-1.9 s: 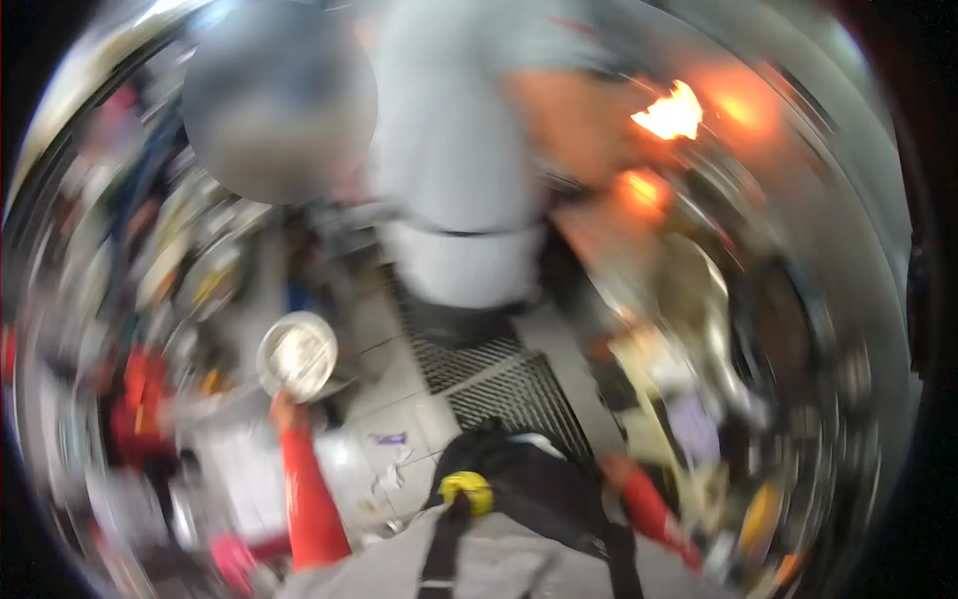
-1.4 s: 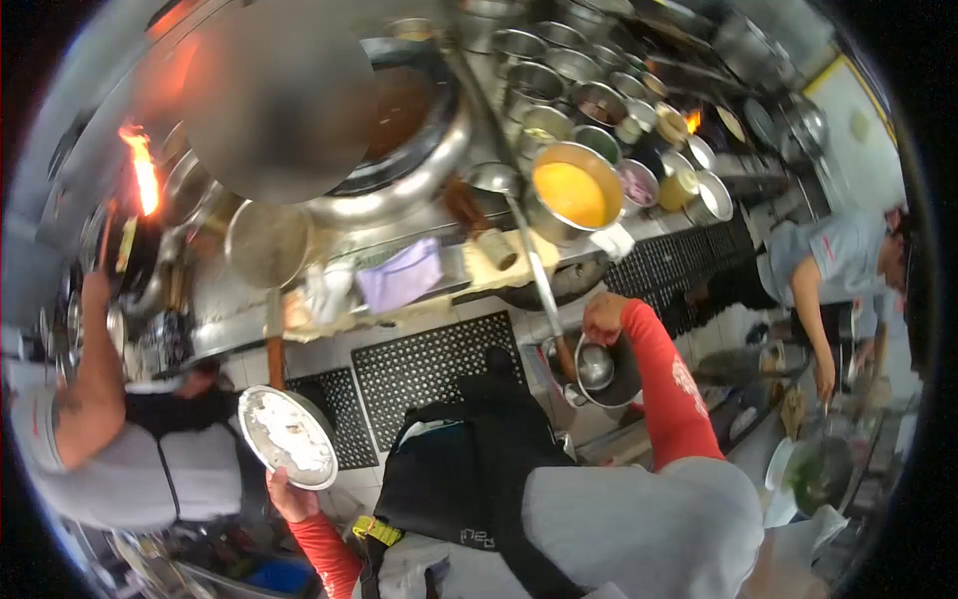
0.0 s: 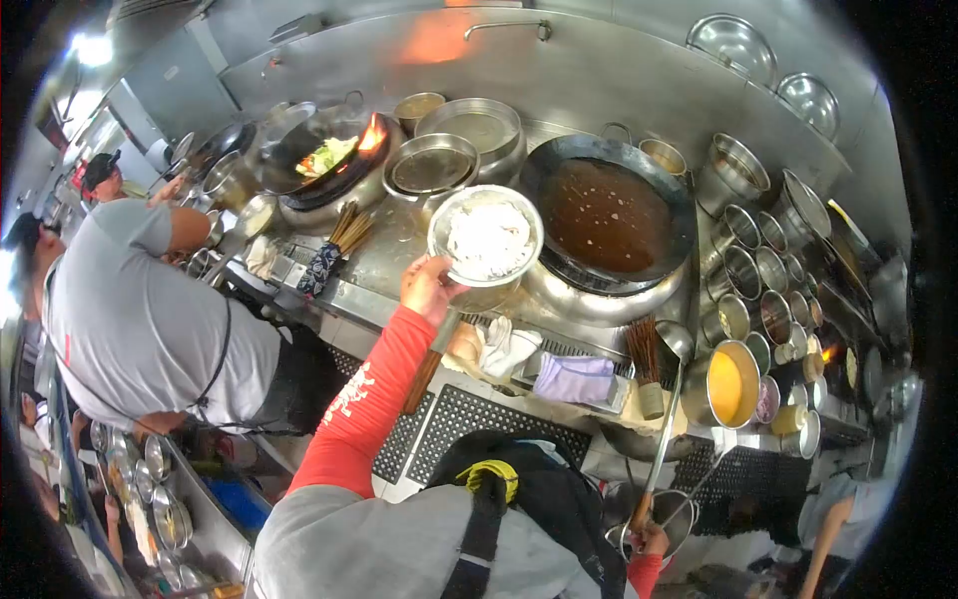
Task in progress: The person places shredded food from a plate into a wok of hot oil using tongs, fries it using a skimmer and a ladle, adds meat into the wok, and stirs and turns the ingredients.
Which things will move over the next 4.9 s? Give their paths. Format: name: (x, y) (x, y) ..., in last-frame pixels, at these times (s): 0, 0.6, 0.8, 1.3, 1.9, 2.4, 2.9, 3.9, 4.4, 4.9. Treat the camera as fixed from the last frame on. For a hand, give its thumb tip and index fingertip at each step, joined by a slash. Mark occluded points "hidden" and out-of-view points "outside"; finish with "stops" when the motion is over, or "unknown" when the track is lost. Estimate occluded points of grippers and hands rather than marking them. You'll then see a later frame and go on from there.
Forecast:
shallow steel bowl: (485, 235) (572, 246) (564, 238) (562, 225) (543, 215) (533, 206) (542, 206) (551, 199) (546, 203) (535, 202)
long metal tongs: (674, 502) (755, 531) (787, 442) (711, 262) (677, 171) (653, 161) (669, 189) (682, 109) (639, 167) (685, 80)
floured shredded food: (488, 238) (573, 246) (564, 240) (563, 227) (544, 216) (534, 206) (543, 208) (548, 181) (546, 207) (542, 191)
left hand: (446, 259)/(451, 256) (521, 256)/(528, 248) (519, 250)/(518, 253) (524, 239)/(515, 245) (516, 233)/(513, 237) (507, 222)/(506, 223) (512, 220)/(505, 228) (523, 212)/(516, 218) (519, 219)/(509, 227) (509, 218)/(500, 223)
right hand: (652, 524)/(649, 527) (668, 550)/(690, 550) (692, 503)/(717, 492) (775, 306)/(781, 275) (778, 212)/(771, 176) (753, 190)/(745, 153) (737, 205)/(730, 172) (793, 143)/(787, 112) (726, 178)/(716, 146) (792, 100)/(791, 77)

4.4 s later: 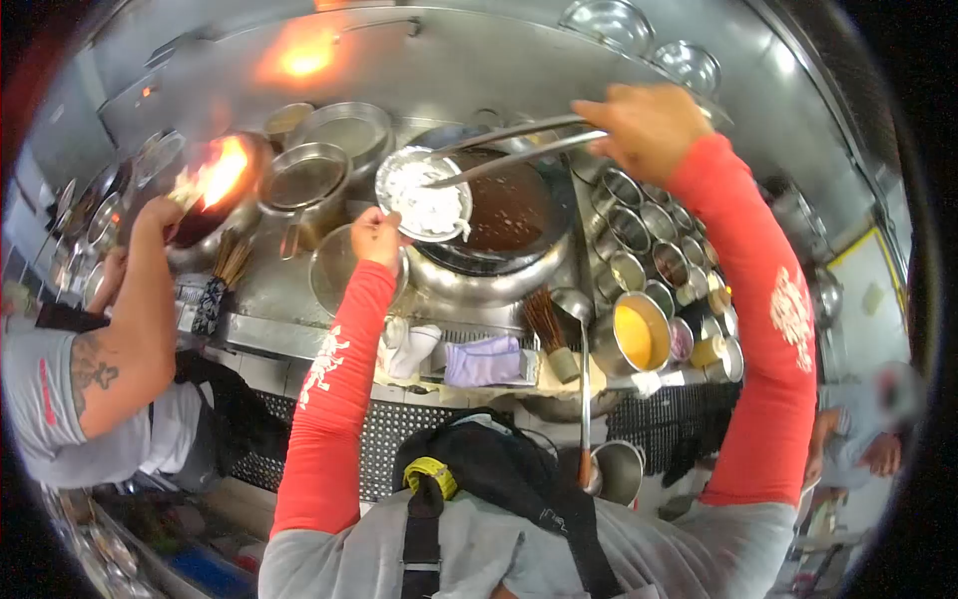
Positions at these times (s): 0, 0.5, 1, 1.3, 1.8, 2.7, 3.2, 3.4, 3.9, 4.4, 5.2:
shallow steel bowl: (424, 195) (412, 196) (422, 193) (410, 195) (384, 186) (406, 198) (407, 187) (412, 190) (401, 192) (407, 191) (402, 199)
long metal tongs: (516, 144) (562, 55) (561, 85) (560, 99) (559, 119) (574, 148) (528, 156) (528, 139) (610, 50) (553, 136) (552, 172)
floured shredded food: (424, 199) (420, 182) (435, 194) (419, 200) (389, 186) (404, 200) (404, 190) (416, 191) (483, 98) (407, 194) (403, 201)
left hand: (398, 216)/(389, 225) (387, 216)/(379, 223) (392, 212)/(390, 210) (379, 214)/(379, 212) (360, 206)/(357, 210) (378, 213)/(373, 221) (375, 209)/(366, 221) (381, 206)/(371, 217) stops
right hand: (606, 142)/(594, 114) (675, 63)/(674, 43) (753, 29)/(746, 6) (708, 84)/(713, 83) (629, 142)/(642, 127) (634, 160)/(640, 155) (616, 164)/(612, 138) (616, 149)/(612, 126) (706, 88)/(702, 65) (609, 145)/(611, 136) (608, 184)/(621, 173)

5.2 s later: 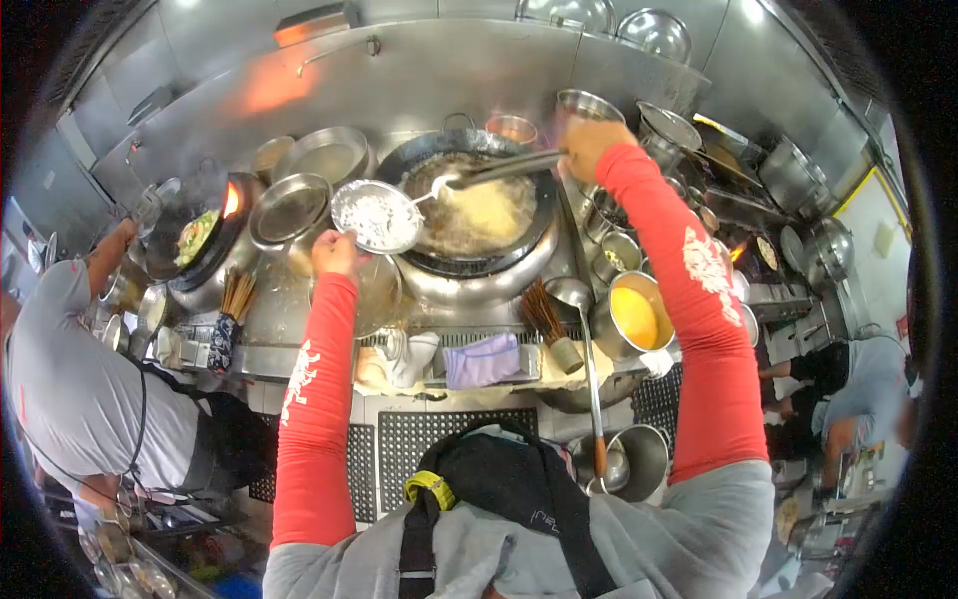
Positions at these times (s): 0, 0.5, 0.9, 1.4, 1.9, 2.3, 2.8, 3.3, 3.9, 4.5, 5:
shallow steel bowl: (376, 217) (401, 205) (378, 217) (388, 202) (372, 205) (372, 200) (372, 210) (377, 204) (353, 215) (337, 230) (403, 299)
long metal tongs: (509, 166) (475, 178) (510, 149) (466, 163) (502, 141) (500, 135) (489, 148) (440, 164) (460, 124) (600, 225) (657, 417)
floured shredded food: (380, 219) (394, 205) (382, 216) (383, 201) (431, 168) (475, 206) (475, 206) (475, 206) (381, 165) (463, 202) (463, 202)
left hand: (351, 230)/(348, 236) (371, 218)/(367, 226) (353, 228)/(349, 235) (359, 214)/(353, 223) (346, 218)/(343, 225) (343, 212)/(337, 222) (346, 220)/(341, 229) (351, 220)/(345, 231) (333, 229)/(331, 241) (310, 264)/(308, 274) (344, 342)/(340, 345)
right hand: (567, 167)/(580, 153) (549, 169)/(553, 150) (568, 153)/(576, 144) (544, 158)/(545, 146) (565, 147)/(569, 140) (561, 143)/(565, 128) (560, 151)/(568, 143) (514, 165)/(513, 148) (539, 125)/(534, 109) (668, 288)/(664, 284) (685, 441)/(685, 446)

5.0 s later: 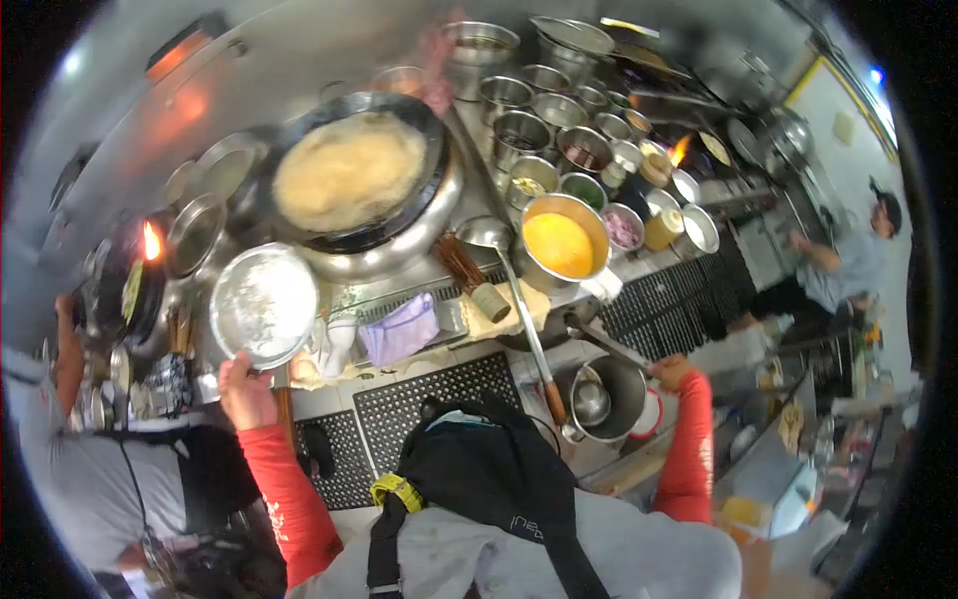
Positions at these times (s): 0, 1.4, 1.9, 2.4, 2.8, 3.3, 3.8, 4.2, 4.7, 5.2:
shallow steel bowl: (263, 305) outside outside outside outside hidden hidden hidden hidden hidden
left hand: (239, 358)/(237, 363) outside outside outside outside (339, 557)/(346, 558) (372, 511)/(372, 506) (395, 415)/(392, 408) (416, 372)/(415, 378) (400, 474)/(395, 475)
right hand: (651, 370)/(653, 375) (282, 550)/(281, 542) outside outside outside/(277, 598) unknown

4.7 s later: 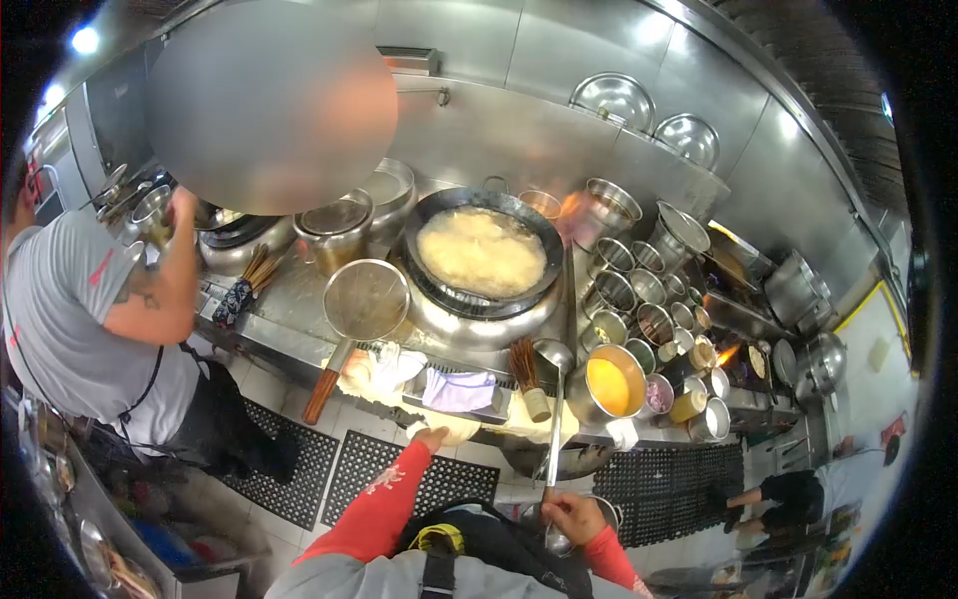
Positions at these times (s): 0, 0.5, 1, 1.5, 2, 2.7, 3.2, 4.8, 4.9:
fine mesh skimmer with metal handle: (335, 213) (335, 213) (335, 213) (335, 213) (332, 212) (547, 204) (521, 226) (473, 226) (471, 223)
floured shredded food: (481, 250) (481, 250) (481, 250) (481, 250) (481, 250) (481, 250) (481, 250) (463, 256) (461, 251)
left hand: (448, 429)/(440, 436) (369, 506)/(362, 506) (352, 546)/(348, 550) (346, 526)/(340, 528) (309, 533)/(311, 539) (290, 505)/(291, 508) (321, 542)/(317, 542) stops
right hand: (549, 509)/(551, 509) (520, 481)/(522, 479) (474, 486)/(478, 484) (477, 461)/(477, 461) (300, 237)/(307, 253) (551, 286)/(556, 271) (545, 278)/(543, 273) (518, 271)/(514, 266) (512, 273)/(508, 268)

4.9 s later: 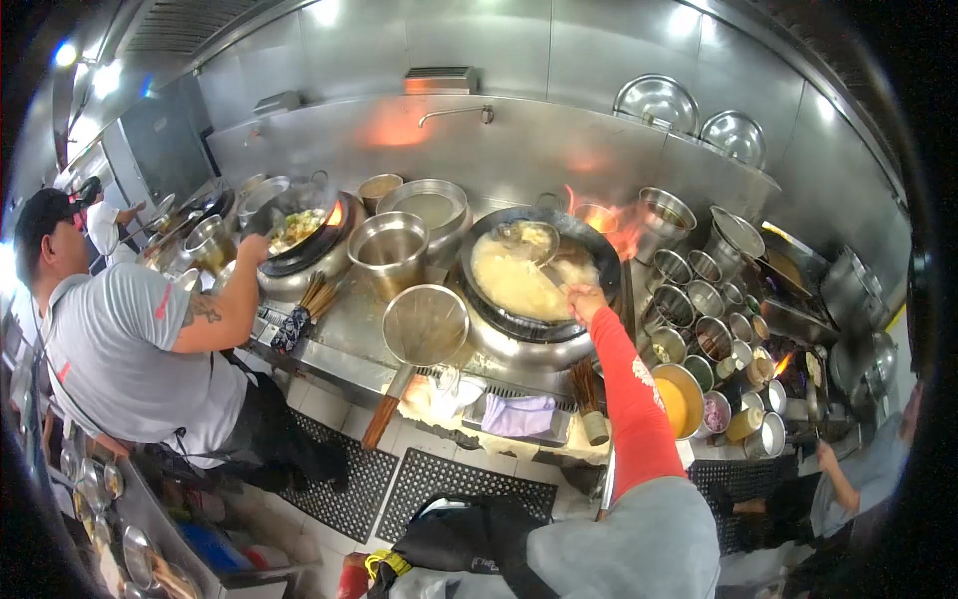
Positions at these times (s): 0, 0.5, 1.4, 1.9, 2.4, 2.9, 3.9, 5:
fine mesh skimmer with metal handle: (527, 243) (520, 234) (566, 253) (533, 266) (534, 252) (544, 265) (445, 288) hidden
large strainer with wooden handle: (425, 323) (425, 323) (425, 323) (425, 323) (425, 323) (424, 324) (399, 321) (306, 380)
left hand: (371, 558)/(368, 558) (358, 486)/(359, 488) (382, 563)/(381, 566) (373, 557)/(371, 559) (360, 487)/(359, 490) (380, 412)/(389, 413) (395, 425)/(395, 416) outside
right hand: (569, 296)/(565, 291) (574, 313)/(569, 303) (611, 309)/(608, 302) (575, 333)/(574, 322) (581, 340)/(583, 325) (582, 341)/(584, 329) (487, 400)/(486, 383) (285, 447)/(284, 440)

